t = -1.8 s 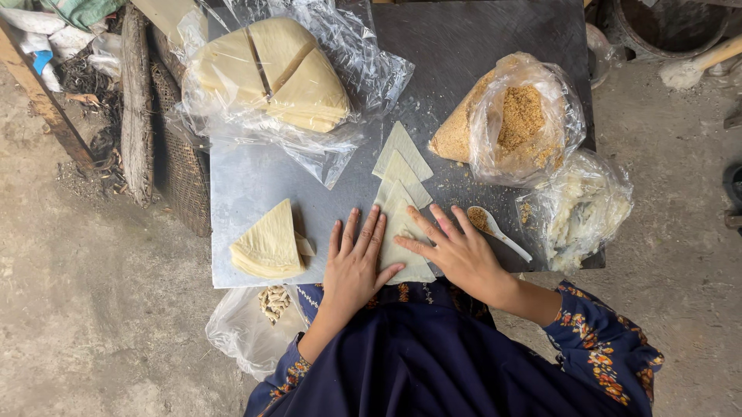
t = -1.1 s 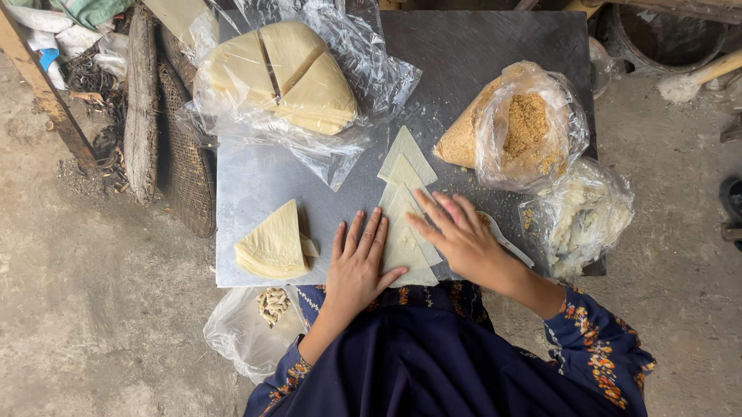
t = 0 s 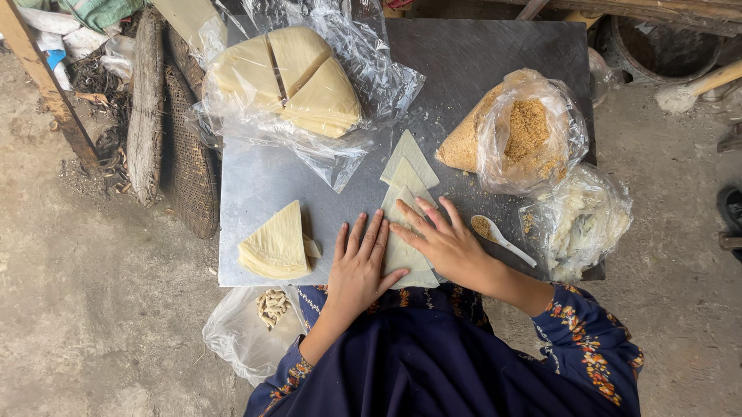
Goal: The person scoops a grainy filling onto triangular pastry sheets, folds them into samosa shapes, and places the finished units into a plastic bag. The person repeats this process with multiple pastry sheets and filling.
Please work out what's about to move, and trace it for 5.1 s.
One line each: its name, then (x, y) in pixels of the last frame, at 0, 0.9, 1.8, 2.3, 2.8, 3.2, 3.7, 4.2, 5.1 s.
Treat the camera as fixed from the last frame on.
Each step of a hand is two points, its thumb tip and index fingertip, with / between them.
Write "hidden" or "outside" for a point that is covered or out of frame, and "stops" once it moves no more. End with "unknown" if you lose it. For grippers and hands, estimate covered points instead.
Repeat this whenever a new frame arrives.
left hand: (408, 270)/(382, 220) (409, 269)/(382, 219) (408, 271)/(383, 220) (408, 272)/(383, 221) (400, 254)/(385, 214) (413, 232)/(410, 193) (412, 228)/(407, 193) (409, 231)/(405, 196) (399, 224)/(391, 199)
right hand: (434, 237)/(392, 220) (428, 203)/(407, 167) (432, 204)/(400, 174) (428, 205)/(400, 172) (417, 208)/(399, 166) (449, 188)/(394, 177) (450, 183)/(397, 176) (428, 194)/(416, 166) (442, 208)/(405, 189)

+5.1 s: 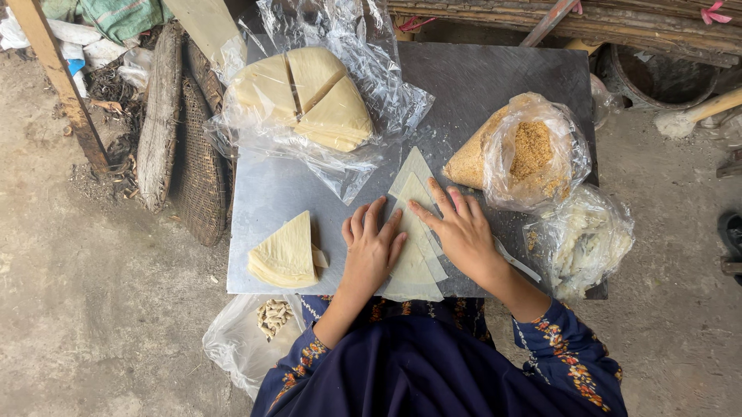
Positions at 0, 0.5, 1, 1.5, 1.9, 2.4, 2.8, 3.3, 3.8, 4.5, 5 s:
right hand: (447, 221)/(411, 202) (449, 212)/(414, 188) (433, 206)/(409, 180) (436, 207)/(404, 188) (432, 209)/(402, 182) (439, 208)/(403, 191) (443, 204)/(405, 181) (434, 186)/(413, 154) (427, 166)/(421, 137) (433, 180)/(412, 152) (437, 176)/(414, 150)

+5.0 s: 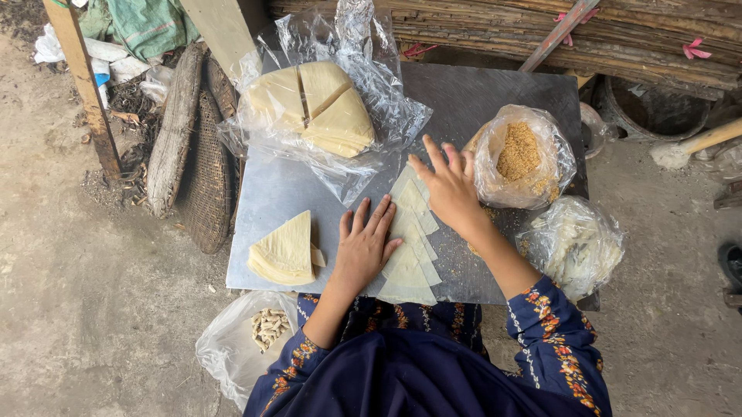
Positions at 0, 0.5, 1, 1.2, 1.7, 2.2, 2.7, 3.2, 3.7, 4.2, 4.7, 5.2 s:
white plastic spoon: (495, 252) (495, 252) (497, 252) (497, 252) (499, 252) (449, 282) (427, 292) (459, 273) (489, 265) stops
left hand: (401, 240)/(390, 204) (400, 238)/(387, 202) (398, 236)/(387, 200) (396, 235)/(386, 199) (389, 282)/(390, 266) (391, 310)/(390, 299) (396, 305)/(393, 296) (402, 303)/(402, 290) (407, 308)/(414, 287) (404, 309)/(413, 292) (405, 307)/(408, 293) (408, 285)/(410, 276)
right hand: (435, 182)/(414, 156) (450, 173)/(431, 137) (437, 170)/(429, 140) (463, 198)/(457, 174) (507, 265)/(513, 252) (467, 294)/(464, 279) (445, 307)/(438, 291) (470, 290)/(471, 277) (442, 313)/(445, 308) (416, 316)/(421, 290) (413, 307)/(417, 289) (420, 276)/(423, 270)

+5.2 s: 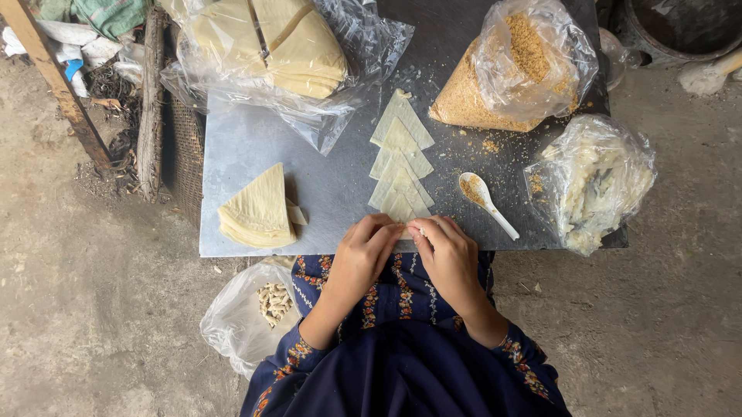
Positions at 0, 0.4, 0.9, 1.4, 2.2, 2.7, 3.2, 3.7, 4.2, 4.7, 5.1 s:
white plastic spoon: (485, 202) (485, 202) (485, 202) (485, 202) (485, 202) (485, 202) (483, 205) (485, 215) (522, 204) (583, 72) (528, 94)
triangular pastry sheet: (405, 226) (403, 227) (403, 227) (402, 227) (402, 221) (403, 216) (413, 195) (363, 226) hidden hidden hidden
left hand: (397, 238)/(398, 228) (398, 234)/(399, 226) (398, 237)/(398, 228) (395, 236)/(398, 220) (394, 227)/(394, 210) (396, 226)/(394, 205) (395, 209)/(402, 181) (358, 240)/(354, 220) (273, 302)/(260, 319) (299, 295)/(302, 295) (346, 299)/(353, 285)
right hand: (411, 228)/(413, 221) (409, 229)/(411, 222) (405, 231)/(410, 224) (406, 233)/(407, 212) (400, 229)/(402, 201) (404, 221)/(405, 205) (453, 213)/(462, 191) (498, 229)/(502, 214) (536, 222)/(540, 209) (613, 90)/(603, 76) (545, 95)/(527, 88)

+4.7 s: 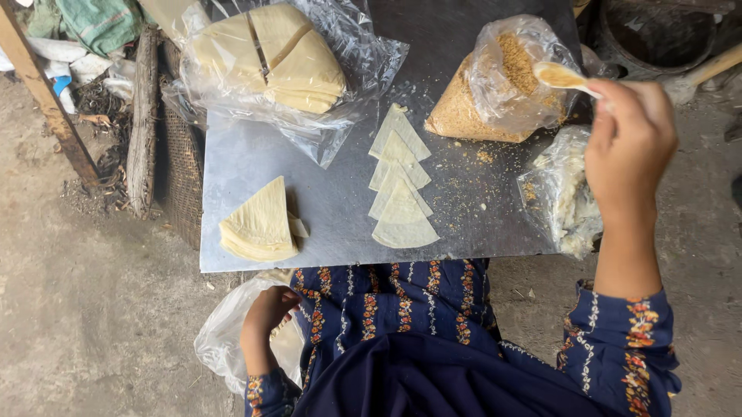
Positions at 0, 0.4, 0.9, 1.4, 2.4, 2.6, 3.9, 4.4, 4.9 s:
white plastic spoon: (576, 82) (524, 103) (571, 94) (435, 213) (477, 199) stops
triangular pastry sheet: (405, 222) (405, 222) (405, 222) (405, 222) (405, 219) (406, 219) (405, 215) (405, 210) (403, 204)
left hand: (298, 300)/(300, 301) (348, 303)/(354, 288) (372, 255)/(373, 236) (382, 236)/(381, 229) (387, 238)/(391, 225) (391, 242)/(400, 225) (397, 215)/(395, 209) stops
right hand: (604, 99)/(595, 86) (540, 104)/(522, 97) (609, 108)/(591, 96) (468, 216)/(451, 209) (494, 216)/(501, 198) (465, 228)/(473, 217) (410, 218)/(414, 211) (406, 213)/(409, 207) (408, 216)/(404, 204)

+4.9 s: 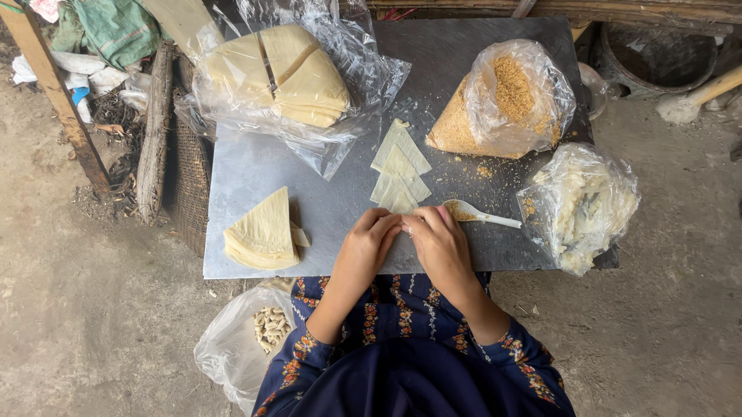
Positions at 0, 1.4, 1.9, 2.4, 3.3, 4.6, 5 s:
triangular pastry sheet: (401, 218) (403, 221) (404, 220) (404, 221) (401, 216) (399, 204) (401, 200)
left hand: (397, 229)/(397, 217) (392, 234)/(392, 226) (398, 240)/(392, 225) (401, 236)/(402, 226) (398, 225)/(396, 214) (396, 224)/(396, 200) (397, 225)/(398, 196)
right hand: (407, 229)/(403, 217) (423, 231)/(406, 215) (418, 226)/(404, 215) (417, 227)/(404, 215) (407, 224)/(402, 212) (411, 212)/(404, 196) (410, 209)/(405, 191)

